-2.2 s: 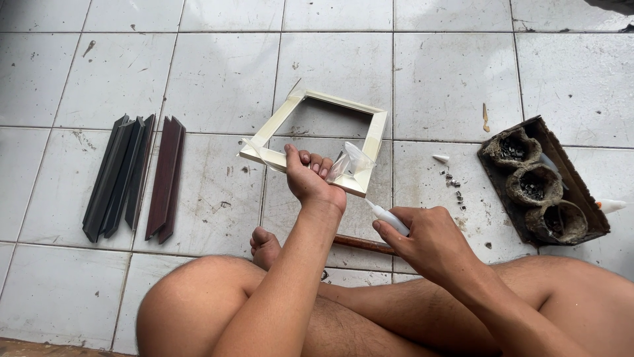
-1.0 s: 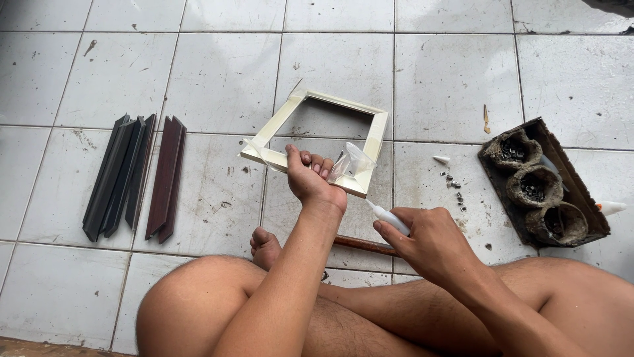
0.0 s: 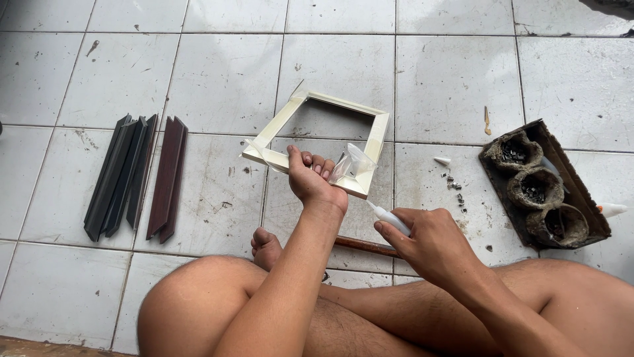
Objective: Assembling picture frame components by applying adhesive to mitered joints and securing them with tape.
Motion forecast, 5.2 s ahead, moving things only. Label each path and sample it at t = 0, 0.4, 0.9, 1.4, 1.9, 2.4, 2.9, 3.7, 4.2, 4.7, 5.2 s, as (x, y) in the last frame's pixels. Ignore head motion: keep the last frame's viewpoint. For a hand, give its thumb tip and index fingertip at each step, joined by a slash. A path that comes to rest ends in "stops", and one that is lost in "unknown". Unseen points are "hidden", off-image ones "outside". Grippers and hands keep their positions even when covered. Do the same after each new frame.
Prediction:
pale gold picture frame: (320, 142) (319, 142) (319, 142) (319, 141) (340, 131) (355, 120) (364, 123) (414, 117) (406, 122) (404, 123) (401, 123)
small white glue bottle: (391, 219) (391, 219) (391, 219) (399, 218) (429, 173) (429, 176) (429, 176) hidden hidden hidden hidden
left hand: (287, 147)/(303, 164) (287, 148)/(302, 165) (286, 148)/(302, 165) (282, 150)/(297, 165) (289, 145)/(301, 161) (297, 139)/(308, 159) (304, 138)/(313, 162) (337, 141)/(353, 168) (335, 145)/(350, 171) stops
right hand: (381, 226)/(385, 231) (380, 225)/(384, 234) (382, 225)/(384, 234) (390, 228)/(393, 234) (427, 180)/(428, 167) (401, 179)/(389, 193) (428, 186)/(402, 179) (521, 139)/(465, 140) (507, 137)/(455, 142) (501, 136)/(451, 141) (500, 137)/(448, 141)

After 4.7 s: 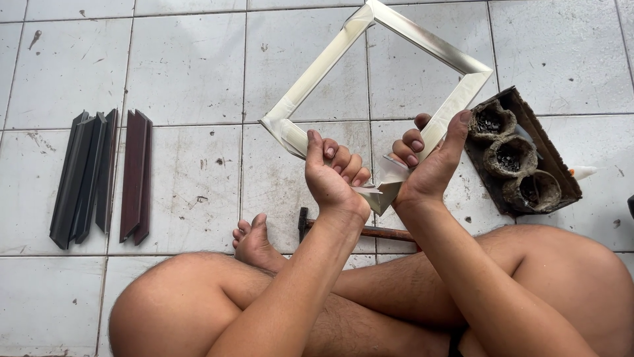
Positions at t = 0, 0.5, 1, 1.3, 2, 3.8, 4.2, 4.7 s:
pale gold picture frame: (376, 102) (373, 103) (374, 102) (374, 102) (372, 100) (371, 102) (371, 105) (385, 81)
left hand: (307, 131)/(324, 156) (305, 131)/(323, 155) (305, 131)/(323, 155) (305, 131)/(323, 156) (304, 132)/(321, 156) (305, 135)/(321, 157) (307, 131)/(321, 156) (281, 123)/(323, 138)
right hand: (473, 110)/(425, 118) (473, 111)/(422, 118) (470, 109)/(422, 118) (471, 108)/(422, 117) (470, 108)/(420, 118) (462, 111)/(417, 120) (448, 107)/(419, 120) (460, 96)/(431, 100)

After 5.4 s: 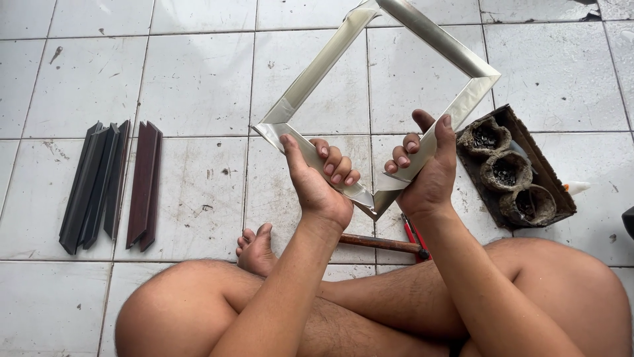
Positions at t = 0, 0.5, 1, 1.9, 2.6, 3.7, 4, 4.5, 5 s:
pale gold picture frame: (376, 102) (385, 87) (416, 141) (451, 242) (444, 254) (420, 166) (386, 75) (378, 115) (379, 114)
small white glue bottle: hidden hidden (405, 163) (378, 208) (378, 206) (380, 167) stops
left hand: (275, 135)/(317, 156) (267, 127)/(310, 154) (263, 129)/(314, 165) (308, 131)/(337, 183) (304, 132)/(335, 183) (264, 128)/(311, 170) (237, 126)/(291, 156) (294, 130)/(325, 157) (297, 136)/(322, 159)
right hand: (454, 115)/(421, 114) (480, 138)/(416, 124) (401, 178)/(423, 137) (369, 221)/(366, 214) (369, 223)/(369, 215) (373, 176)/(376, 163) (400, 173)/(395, 141) (447, 125)/(432, 142) (445, 123)/(428, 143)

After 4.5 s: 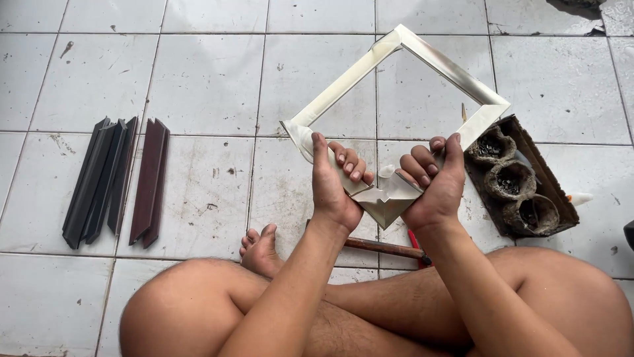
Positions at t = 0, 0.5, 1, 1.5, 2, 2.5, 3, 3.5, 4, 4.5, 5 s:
pale gold picture frame: (392, 121) (392, 120) (388, 118) (388, 116) (388, 114) (388, 113) (387, 114) (386, 115) (387, 115) (402, 108) (373, 99)
right hand: (460, 134)/(445, 150) (457, 133)/(440, 152) (455, 133)/(435, 151) (454, 133)/(434, 151) (454, 134)/(435, 148) (455, 135)/(434, 149) (455, 135)/(434, 148) (454, 135)/(432, 149) (453, 136)/(432, 148) (480, 128)/(447, 135) (454, 129)/(435, 121)

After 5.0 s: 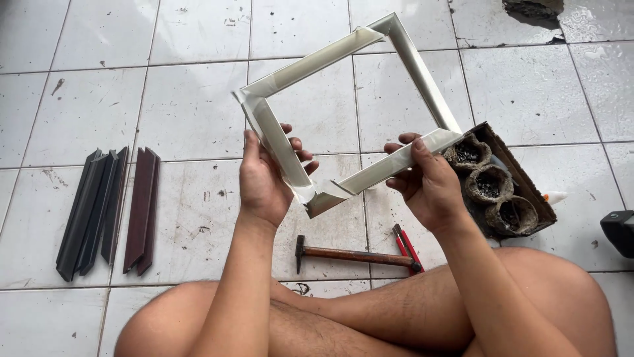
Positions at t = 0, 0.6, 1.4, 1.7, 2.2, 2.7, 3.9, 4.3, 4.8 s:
pale gold picture frame: (347, 117) (307, 108) (399, 105) (392, 106) (374, 107) (346, 122) (318, 97) (356, 156) (383, 191)
small white glue bottle: (367, 182) (367, 182) (367, 182) (367, 182) (367, 182) (367, 182) hidden hidden (358, 218)
left hand: (246, 134)/(283, 125) (273, 150)/(293, 149) (381, 184)/(370, 198) (338, 170)/(347, 177) (368, 170)/(378, 180) (297, 153)/(314, 172) (246, 147)/(288, 163) (273, 144)/(308, 177) (293, 147)/(321, 186)
right hand: (425, 140)/(407, 133) (360, 216)/(357, 170) (485, 129)/(461, 130) (482, 129)/(457, 129) (468, 129)/(444, 130) (437, 146)/(411, 150) (388, 200)/(386, 173) (365, 187)/(364, 170) (357, 227)/(353, 220)

